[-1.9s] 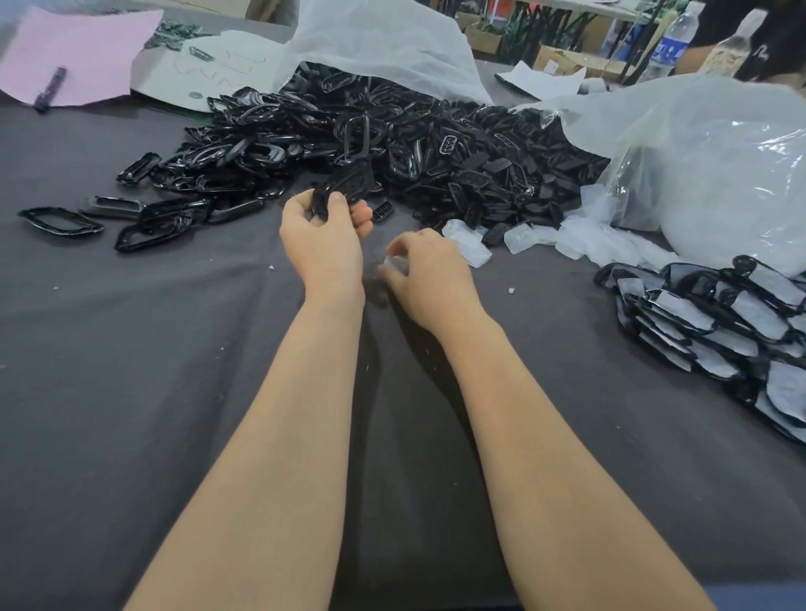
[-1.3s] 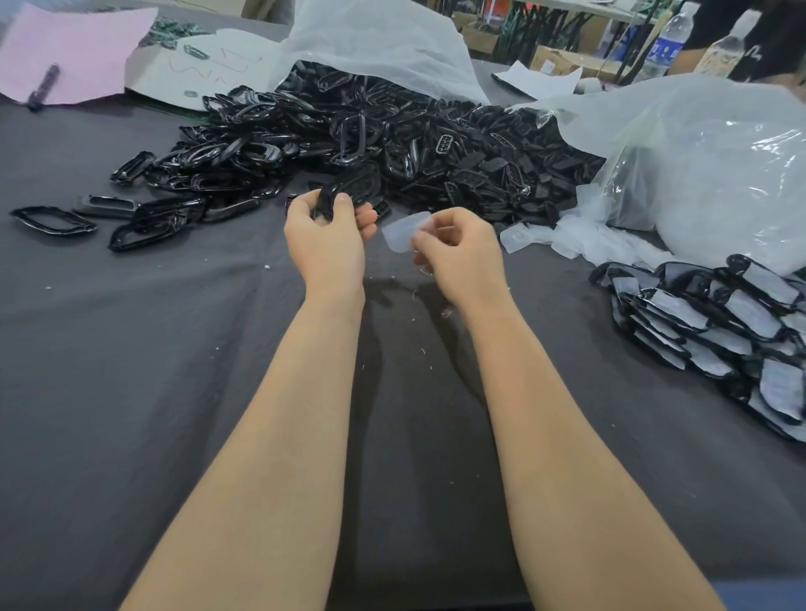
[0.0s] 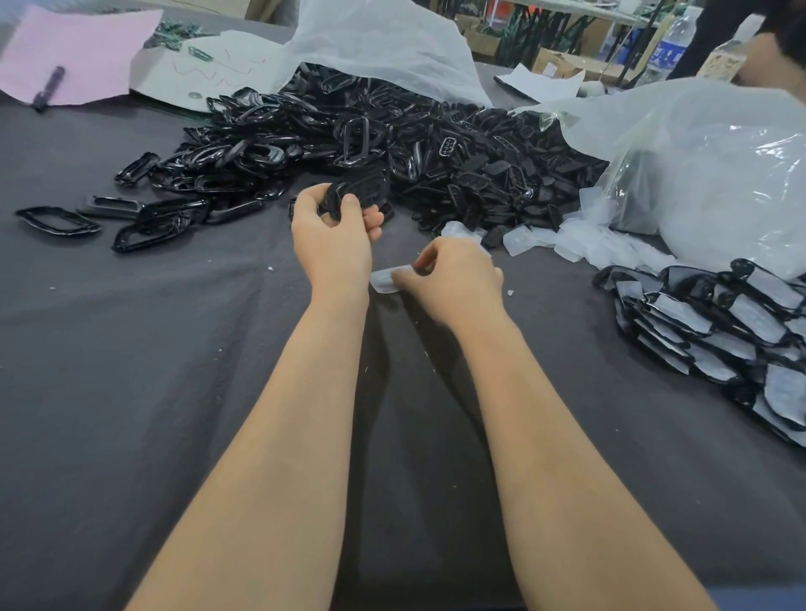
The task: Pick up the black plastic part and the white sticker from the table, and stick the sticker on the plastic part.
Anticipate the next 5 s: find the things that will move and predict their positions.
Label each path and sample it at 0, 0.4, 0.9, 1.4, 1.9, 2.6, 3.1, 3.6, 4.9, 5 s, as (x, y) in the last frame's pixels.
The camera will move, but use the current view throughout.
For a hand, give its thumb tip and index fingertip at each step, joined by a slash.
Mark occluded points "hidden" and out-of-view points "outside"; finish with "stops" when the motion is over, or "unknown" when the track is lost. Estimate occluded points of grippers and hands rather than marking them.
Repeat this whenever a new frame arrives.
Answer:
black plastic buckle part: (356, 191) (369, 195) (408, 204) (423, 208) (431, 209) (433, 219) (431, 222) (429, 220) (421, 218) (421, 217)
translucent white sticker: (390, 278) (434, 239) (419, 215) (433, 212) (439, 211) (439, 222) (435, 222) (434, 220) (423, 220) (422, 217)
left hand: (343, 199)/(338, 187) (354, 200)/(353, 186) (406, 210)/(403, 190) (419, 213)/(421, 194) (424, 212)/(426, 194) (416, 219)/(428, 198) (421, 213)/(425, 204) (418, 219)/(420, 207) (420, 219)/(429, 214) (424, 219)/(430, 217)
right hand: (396, 262)/(415, 264) (446, 235)/(443, 232) (437, 208)/(436, 208) (455, 206)/(455, 206) (454, 207)/(463, 199) (452, 223)/(450, 219) (453, 219)/(452, 213) (453, 218)/(449, 212) (454, 213)/(451, 201) (447, 212)/(445, 204)

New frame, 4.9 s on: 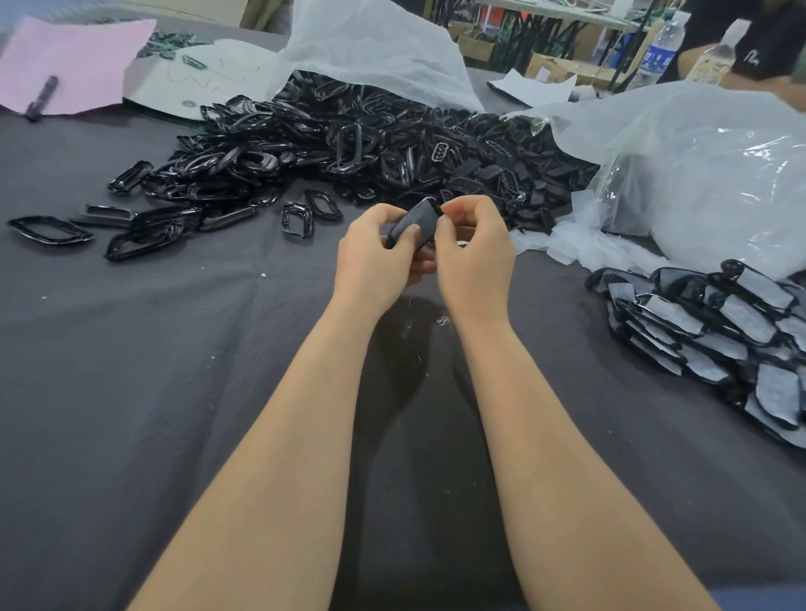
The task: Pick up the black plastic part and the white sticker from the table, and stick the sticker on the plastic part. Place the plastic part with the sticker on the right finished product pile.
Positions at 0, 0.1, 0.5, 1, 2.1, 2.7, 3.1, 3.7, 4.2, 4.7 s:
black plastic buckle part: (413, 224) (413, 222) (421, 226) (426, 233) (429, 238) (426, 236) (426, 231) (420, 229) (423, 233) (630, 277)
translucent white sticker: (416, 226) (414, 223) (422, 227) (426, 235) (429, 239) (426, 236) (428, 231) (423, 228) (426, 233) (635, 278)
left hand: (412, 225)/(420, 220) (416, 225)/(422, 223) (422, 231)/(433, 228) (428, 239)/(439, 233) (406, 232)/(432, 232) (403, 234)/(418, 227) (413, 236)/(418, 213) (408, 241)/(413, 213) (402, 244)/(406, 219) (625, 271)/(633, 242)
right hand: (446, 219)/(443, 207) (439, 218)/(437, 210) (445, 221)/(456, 211) (440, 223)/(443, 219) (440, 230)/(440, 231) (443, 228)/(444, 225) (447, 223)/(450, 224) (434, 236)/(437, 228) (446, 232)/(447, 225) (679, 280)/(676, 279)

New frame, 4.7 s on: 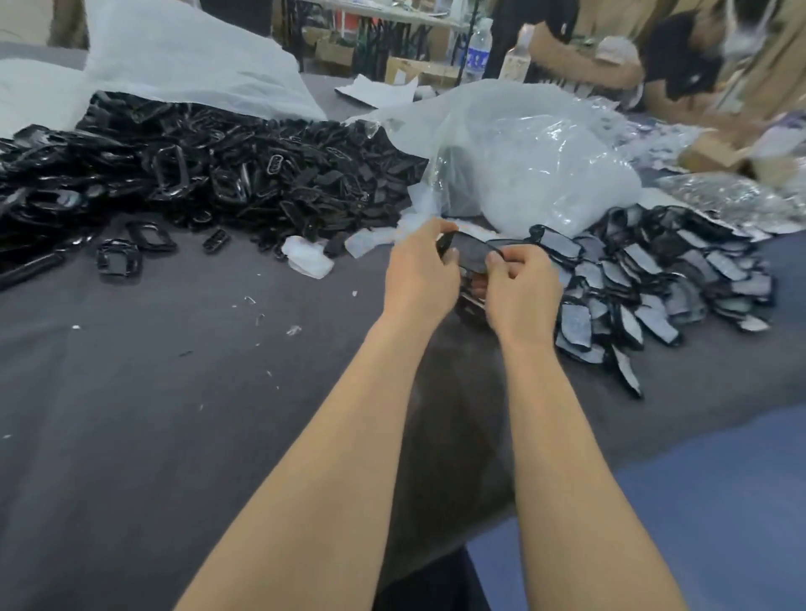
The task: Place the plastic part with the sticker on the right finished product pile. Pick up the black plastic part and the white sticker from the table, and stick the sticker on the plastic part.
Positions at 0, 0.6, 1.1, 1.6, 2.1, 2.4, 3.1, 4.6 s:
black plastic buckle part: (470, 253) (499, 280) (522, 282) stops
translucent white sticker: (471, 253) (502, 281) (520, 282) stops
glossy black plastic frame: (118, 258) (118, 258) (118, 258) (114, 245) (115, 225) (125, 232) (232, 240) (251, 250)
left hand: (449, 250)/(452, 224) (484, 257)/(468, 242) (183, 219)/(176, 203) (39, 253)/(36, 240) (115, 244)/(97, 235) (113, 243)/(88, 226) (207, 255)/(200, 236) (230, 243)/(226, 240)
right hand: (492, 250)/(491, 250) (537, 271)/(546, 263) (228, 242)/(223, 240) (137, 262)/(141, 262) (219, 225)/(208, 211) (220, 246)/(218, 241) (272, 241)/(268, 232) (271, 241)/(273, 238)

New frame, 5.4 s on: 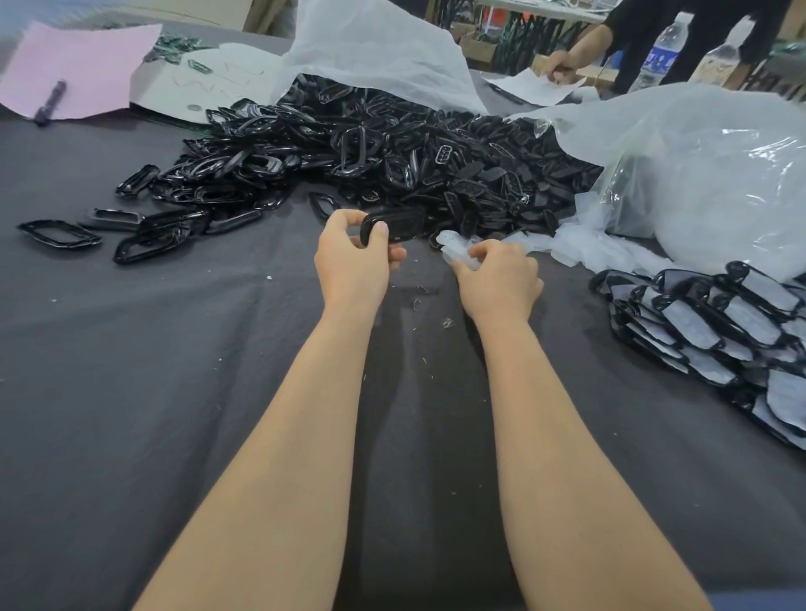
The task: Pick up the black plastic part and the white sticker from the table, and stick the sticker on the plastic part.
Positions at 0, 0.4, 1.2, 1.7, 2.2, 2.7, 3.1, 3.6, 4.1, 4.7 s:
glossy black plastic frame: (393, 224) (389, 220) (387, 214) (390, 197) (414, 203) (394, 194) (394, 212) (415, 214) (424, 218) (428, 220)
small black plastic insert: (397, 224) (394, 220) (392, 214) (393, 197) (418, 203) (399, 194) (399, 212) hidden hidden hidden
translucent white sticker: (458, 248) (452, 228) (447, 230) (437, 239) (427, 265) (461, 223) (458, 192) (424, 217) (432, 222) (434, 223)
translucent white sticker: hidden (442, 253) (436, 285) stops
left hand: (373, 223)/(373, 217) (371, 220)/(370, 215) (368, 215)/(364, 208) (374, 200)/(370, 196) (404, 213)/(402, 211) (381, 204)/(376, 205) (377, 213)/(374, 205) (408, 218)/(409, 204) (410, 218)/(416, 203) (411, 222)/(416, 204)
right hand: (463, 253)/(474, 247) (471, 235)/(462, 229) (455, 236)/(451, 226) (452, 236)/(451, 235) (431, 248)/(423, 246) (475, 227)/(465, 216) (466, 208)/(471, 198) (442, 215)/(441, 214) (453, 212)/(453, 215) (451, 218)/(447, 221)

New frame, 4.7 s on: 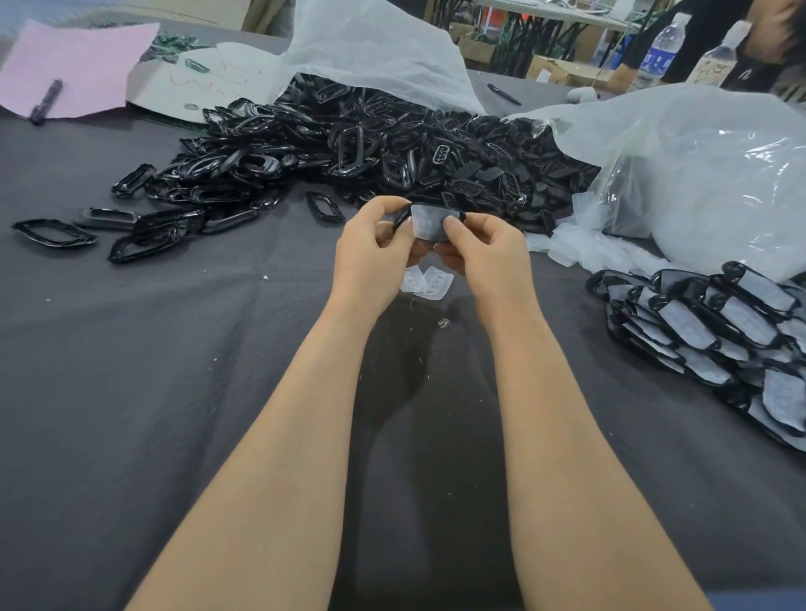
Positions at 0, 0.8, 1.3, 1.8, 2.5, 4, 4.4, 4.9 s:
glossy black plastic frame: (426, 220) (419, 223) (419, 224) (422, 227) (414, 235) stops
translucent white sticker: (432, 223) (422, 224) (422, 225) (425, 227) (416, 235) stops
left hand: (409, 223)/(414, 205) (404, 226)/(406, 208) (404, 228)/(406, 208) (410, 235)/(413, 214) (393, 228)/(412, 217) (397, 243)/(403, 217) (411, 246)/(408, 217) (396, 243)/(406, 216)
right hand: (449, 219)/(445, 221) (433, 232)/(438, 225) (441, 233)/(439, 226) (442, 230)/(442, 225) (431, 236)/(427, 232) (431, 246)/(428, 229) (432, 250)/(428, 234) (438, 248)/(424, 231)

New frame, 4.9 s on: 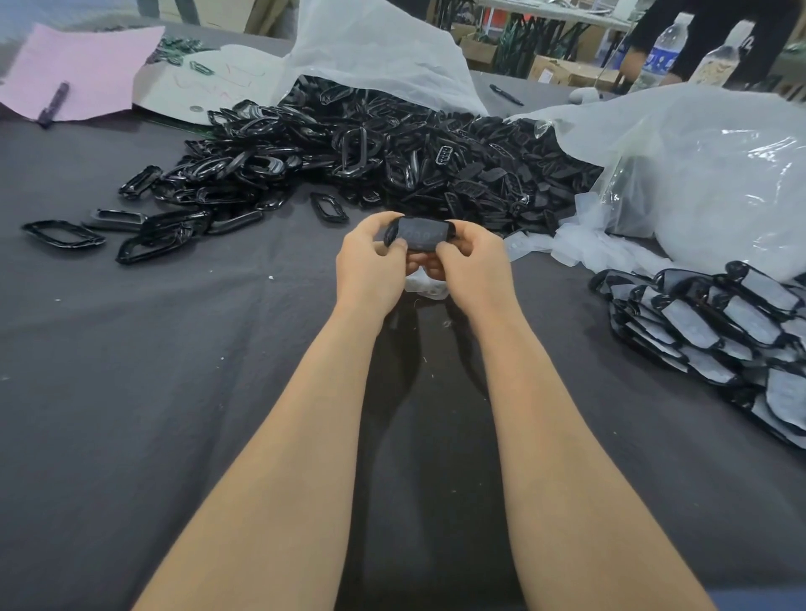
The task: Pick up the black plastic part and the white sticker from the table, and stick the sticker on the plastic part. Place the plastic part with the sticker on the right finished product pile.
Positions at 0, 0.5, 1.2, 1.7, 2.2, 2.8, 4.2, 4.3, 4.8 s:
glossy black plastic frame: (419, 233) (493, 233) (662, 318) (677, 327) stops
translucent white sticker: (422, 233) (498, 233) (668, 322) (679, 327) stops
glossy black plastic frame: (329, 208) (329, 208) (329, 208) (322, 209) (316, 211) (376, 196) (376, 219) (377, 219) (396, 223)
left hand: (399, 243)/(409, 216) (481, 227)/(484, 207) (660, 298)/(634, 277) (376, 193)/(376, 180) (273, 208)/(274, 210) (365, 216)/(385, 215) (355, 227)/(357, 212) (357, 227)/(358, 211) (370, 228)/(373, 207)
right hand: (441, 248)/(427, 231) (516, 240)/(519, 226) (730, 322)/(738, 311) (417, 223)/(405, 216) (332, 219)/(324, 215) (442, 232)/(438, 222) (432, 248)/(422, 235) (417, 254)/(416, 241) (462, 231)/(463, 210)

